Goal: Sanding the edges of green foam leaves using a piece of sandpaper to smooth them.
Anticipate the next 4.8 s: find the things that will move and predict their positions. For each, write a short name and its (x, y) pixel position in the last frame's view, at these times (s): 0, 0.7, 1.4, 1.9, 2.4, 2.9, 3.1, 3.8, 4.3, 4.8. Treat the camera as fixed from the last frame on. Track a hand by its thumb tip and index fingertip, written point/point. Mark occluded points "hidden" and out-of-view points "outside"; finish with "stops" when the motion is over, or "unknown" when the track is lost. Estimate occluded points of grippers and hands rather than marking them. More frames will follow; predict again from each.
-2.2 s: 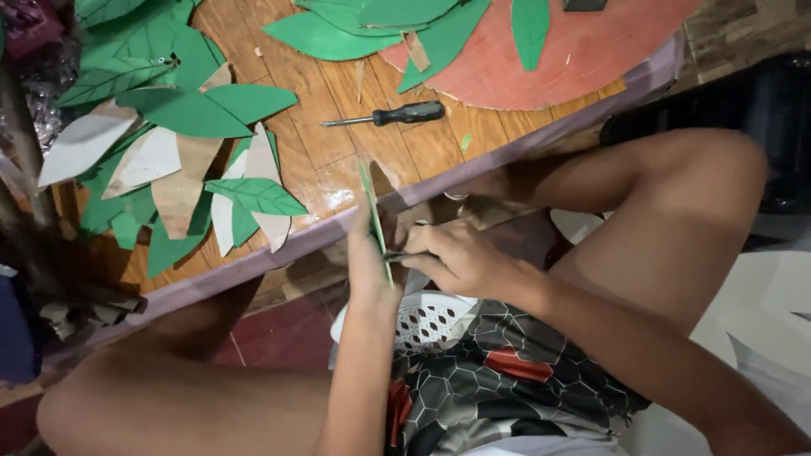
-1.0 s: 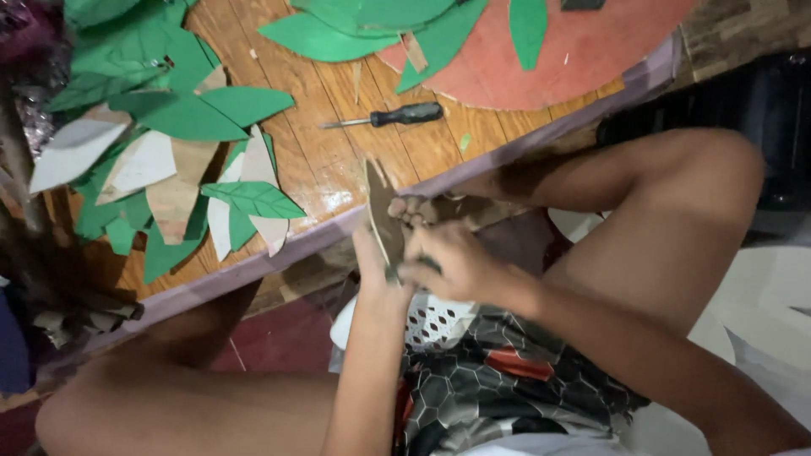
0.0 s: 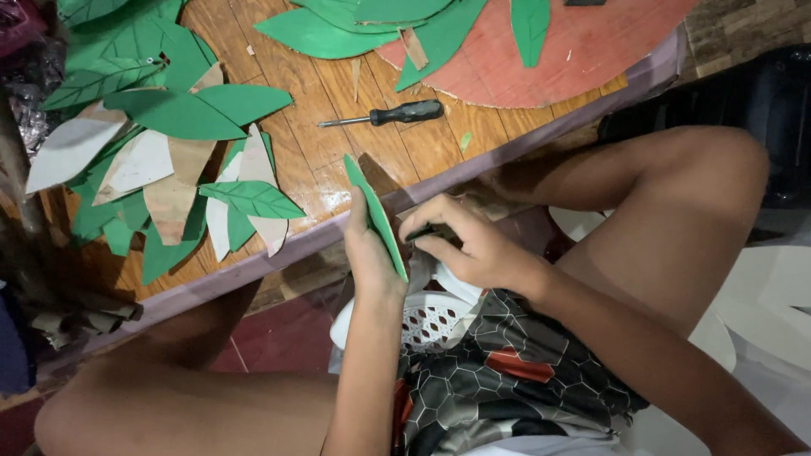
green leaf cutout with brown back: (378, 217) (391, 215) (406, 220) (415, 222) (417, 230) (434, 238) (427, 241) (436, 250) (454, 257) (436, 248)
folded dark sandpaper piece: (428, 232) (434, 244) (443, 232) (448, 195) (454, 230) (472, 172) (466, 228) (473, 216) (483, 124) (487, 156)
left hand: (345, 178)/(368, 218) (366, 171)/(385, 197) (386, 185)/(402, 201) (396, 185)/(419, 194) (408, 188)/(424, 209) (426, 200)/(437, 227) (418, 199)/(431, 223) (429, 205)/(438, 238) (447, 222)/(453, 247) (424, 209)/(427, 217)
right hand: (416, 239)/(411, 226) (406, 253)/(421, 251) (414, 235)/(426, 240) (422, 200)/(437, 203) (426, 227)/(446, 231) (445, 177)/(466, 187) (439, 215)/(462, 224) (448, 206)/(467, 214) (460, 124)/(473, 132) (462, 152)/(470, 159)

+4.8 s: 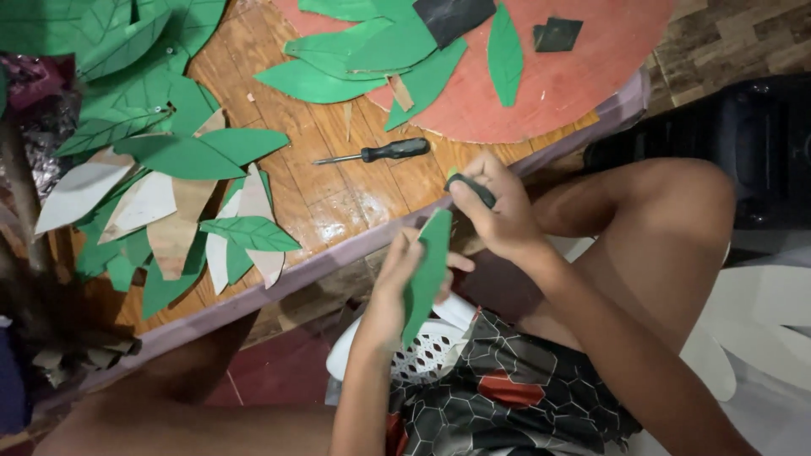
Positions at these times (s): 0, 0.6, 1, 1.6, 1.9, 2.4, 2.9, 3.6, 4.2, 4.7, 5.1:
green leaf cutout with brown back: (427, 276) (423, 263) (419, 268) (431, 269) (424, 263) (427, 261) (436, 271) (430, 267) (417, 267) (413, 271) (408, 266)
folded dark sandpaper piece: (473, 187) (453, 204) (447, 208) (463, 209) (457, 222) (454, 202) (467, 217) (459, 226) (449, 258) (445, 261) (435, 271)
left hand: (414, 239)/(418, 247) (413, 231)/(415, 215) (409, 231)/(415, 218) (419, 232)/(426, 222) (413, 228)/(421, 225) (415, 229)/(422, 228) (423, 234)/(425, 241) (417, 231)/(424, 229) (402, 229)/(406, 230) (403, 231)/(407, 235) (393, 229)/(399, 236)
right hand: (450, 185)/(457, 191) (430, 196)/(440, 204) (423, 212)/(432, 214) (443, 205)/(454, 216) (430, 216)/(444, 222) (429, 207)/(441, 218) (444, 210)/(458, 216) (435, 221)/(449, 229) (421, 249)/(432, 251) (420, 258)/(428, 262) (414, 269)/(421, 270)

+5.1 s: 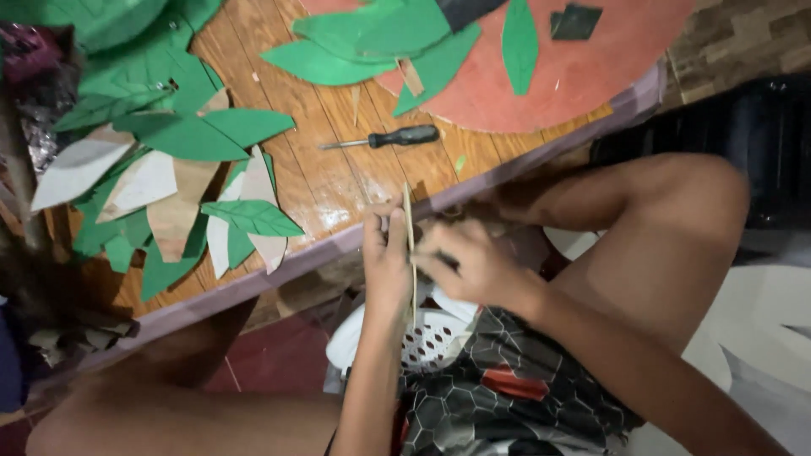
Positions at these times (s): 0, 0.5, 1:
folded dark sandpaper piece: (441, 258) (445, 252) (423, 313)
left hand: (398, 216)/(403, 223) (391, 208)/(396, 200) (383, 209)/(386, 201)
right hand: (420, 256)/(427, 257) (417, 247)/(427, 249) (413, 295)/(428, 303)

